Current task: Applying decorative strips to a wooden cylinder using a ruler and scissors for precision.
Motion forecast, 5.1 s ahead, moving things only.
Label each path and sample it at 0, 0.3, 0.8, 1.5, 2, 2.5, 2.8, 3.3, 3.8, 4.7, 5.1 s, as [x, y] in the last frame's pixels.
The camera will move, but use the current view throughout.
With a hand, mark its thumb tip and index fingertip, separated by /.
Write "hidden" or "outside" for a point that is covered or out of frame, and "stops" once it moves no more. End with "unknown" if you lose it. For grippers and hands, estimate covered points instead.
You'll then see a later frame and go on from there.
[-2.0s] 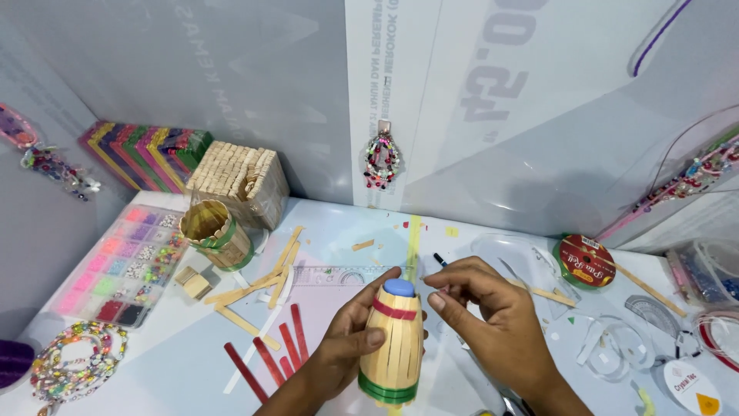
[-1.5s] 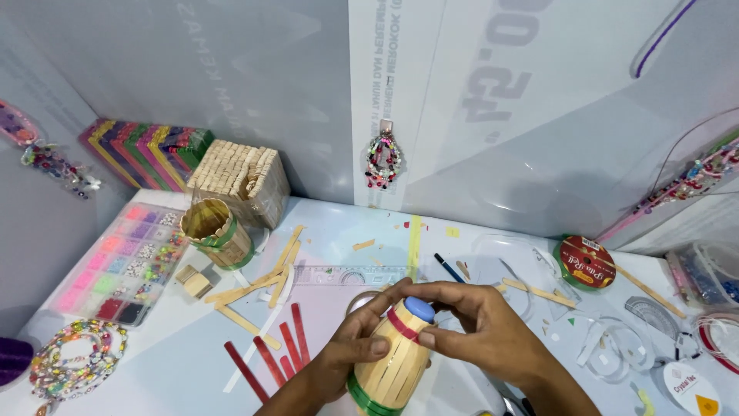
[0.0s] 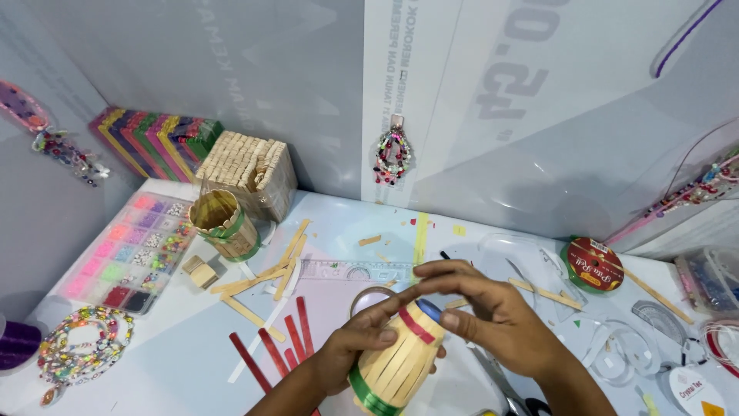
popsicle-stick vase with blue cap and green and red bands: [398, 357] [396, 328] [403, 323] [394, 296] [393, 293] [380, 294] [381, 292] [385, 297] [393, 307] [403, 317] [404, 317]
small red stick piece: hidden hidden hidden hidden hidden [451, 289] [451, 290] [467, 277] [453, 288] [420, 297] [420, 298]
left hand: [397, 336]/[432, 290] [388, 317]/[401, 262] [402, 325]/[387, 255] [408, 314]/[361, 257] [391, 295]/[394, 274] [378, 293]/[387, 265] [377, 292]/[386, 265] [383, 298]/[393, 269] [390, 307]/[403, 279] [407, 319]/[413, 286] [407, 319]/[413, 286]
right hand: [440, 323]/[415, 293] [414, 399]/[422, 259] [421, 407]/[425, 262] [384, 328]/[397, 278] [393, 340]/[416, 269] [464, 282]/[455, 282] [460, 289]/[456, 292] [468, 277]/[469, 278] [460, 288]/[462, 279] [425, 299]/[418, 293] [423, 299]/[418, 296]

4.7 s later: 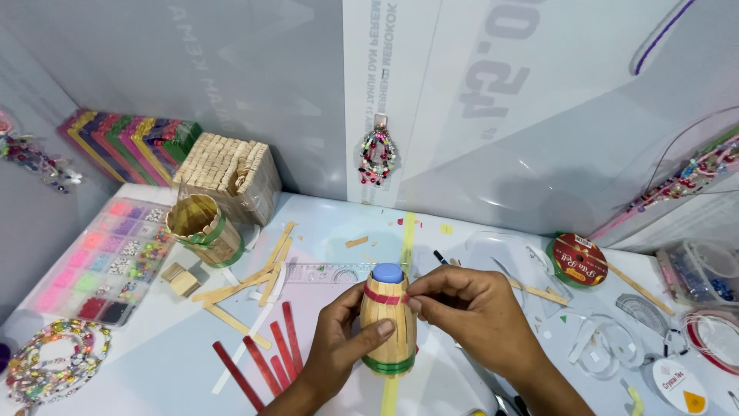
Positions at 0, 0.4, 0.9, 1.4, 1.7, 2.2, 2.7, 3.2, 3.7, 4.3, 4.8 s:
right hand: [410, 301]/[403, 295] [409, 302]/[403, 299] [410, 300]/[405, 295] [409, 300]/[405, 297] [409, 299]/[405, 296] [409, 299]/[406, 296] [409, 297]/[407, 299] [409, 297]/[411, 296] [410, 295]/[416, 277] [413, 289]/[415, 269] [400, 302]/[402, 268]

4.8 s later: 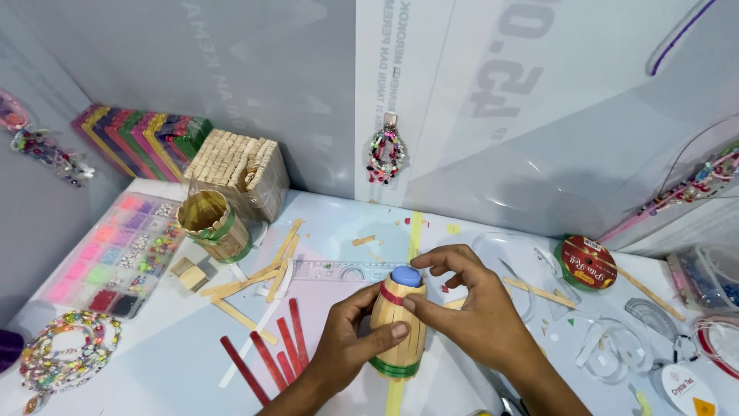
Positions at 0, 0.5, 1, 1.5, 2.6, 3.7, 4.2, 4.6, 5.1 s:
popsicle-stick vase with blue cap and green and red bands: [398, 324] [392, 305] [399, 300] [401, 301] [397, 305] [421, 318] [414, 320] [406, 291] [457, 283]
left hand: [405, 326]/[411, 286] [381, 293]/[396, 273] [383, 299]/[363, 247] [378, 288]/[359, 258] [377, 291]/[359, 259] [404, 377]/[388, 292] [397, 345]/[406, 306] [353, 302]/[353, 251] [347, 282]/[350, 246]
right hand: [408, 300]/[410, 267] [421, 304]/[420, 279] [382, 332]/[396, 286] [378, 332]/[415, 281] [372, 337]/[405, 280] [389, 334]/[436, 289] [388, 339]/[427, 291] [388, 331]/[412, 271] [466, 256]/[469, 243]

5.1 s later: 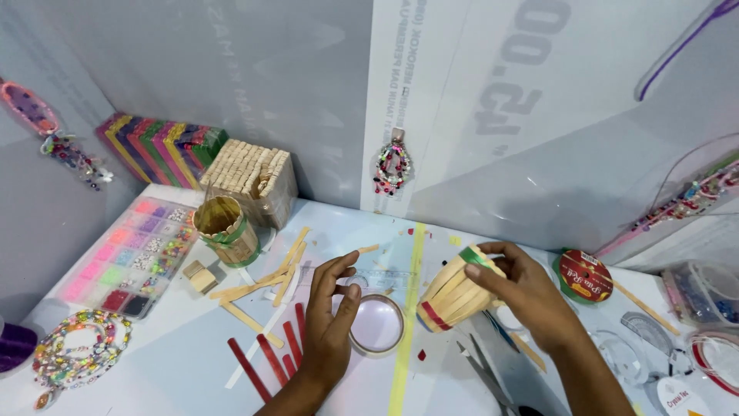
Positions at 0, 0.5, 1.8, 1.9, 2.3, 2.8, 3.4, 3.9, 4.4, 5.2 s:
popsicle-stick vase with blue cap and green and red bands: [458, 291] [400, 296] [381, 300] [377, 302] [362, 301] [348, 293] stops
left hand: [354, 287]/[356, 253] [396, 305]/[367, 251] [371, 305]/[377, 255] [379, 303]/[381, 259] [374, 294]/[358, 250] [352, 283]/[339, 245] [353, 284]/[347, 251] stops
right hand: [467, 265]/[470, 254] [368, 267]/[401, 253] [395, 262]/[383, 257] [389, 265]/[377, 260] [417, 258]/[413, 257] [458, 302]/[458, 310] [457, 290]/[445, 290] [578, 272]/[576, 271] [537, 304]/[530, 299] [448, 304]/[450, 309]

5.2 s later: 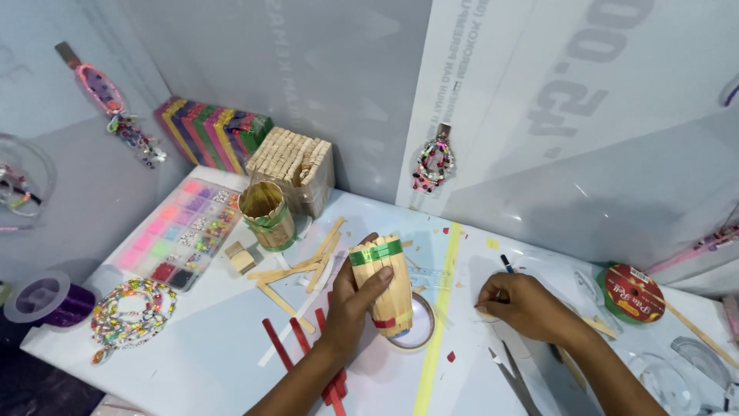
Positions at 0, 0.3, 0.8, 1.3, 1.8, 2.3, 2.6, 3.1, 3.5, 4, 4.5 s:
small red stick piece: [476, 306] [462, 299] [416, 323] [416, 324] [416, 323] [411, 320] [407, 316] hidden hidden hidden hidden
left hand: [388, 272]/[380, 238] [393, 274]/[378, 237] [407, 282]/[379, 242] [408, 282]/[378, 241] [409, 283]/[379, 240] [406, 279]/[373, 238] [398, 273]/[368, 237] [388, 267]/[365, 237] [390, 266]/[368, 237] [393, 271]/[379, 237] [395, 273]/[379, 236]
right hand: [480, 305]/[482, 310] [467, 303]/[466, 304] [420, 325]/[422, 328] [420, 327]/[422, 332] [423, 326]/[421, 330] [418, 321]/[420, 327] [411, 317]/[409, 314] [411, 314]/[405, 304] [410, 316]/[408, 308] [421, 317]/[418, 307] [422, 319]/[416, 313]

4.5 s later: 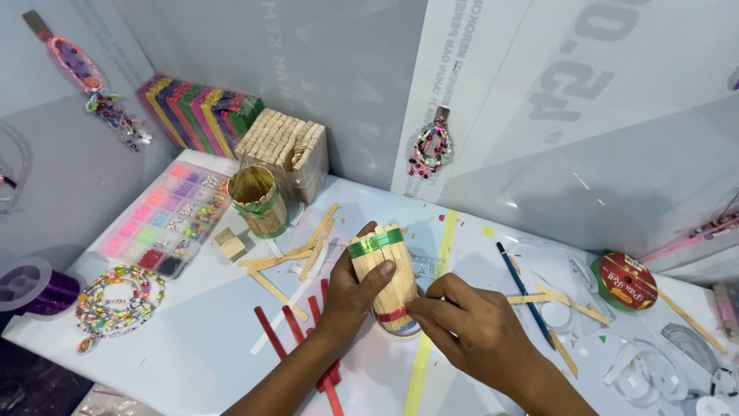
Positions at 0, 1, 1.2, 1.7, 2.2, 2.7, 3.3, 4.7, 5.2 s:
popsicle-stick vase with blue cap and green and red bands: [386, 278] [383, 277] [380, 273] [375, 267] [374, 271] [375, 270] [376, 272] [423, 276] [449, 307]
left hand: [391, 263]/[374, 224] [392, 262]/[369, 224] [394, 265]/[363, 223] [397, 269]/[352, 219] [395, 270]/[349, 218] [393, 270]/[350, 218] [381, 276]/[365, 216] [393, 290]/[409, 210] [441, 343]/[436, 268]
right hand: [418, 309]/[412, 304] [412, 312]/[403, 307] [407, 313]/[406, 304] [402, 310]/[405, 305] [414, 297]/[423, 299] [419, 294]/[428, 300] [458, 299]/[454, 301] [462, 337]/[451, 323] [512, 319]/[493, 289]

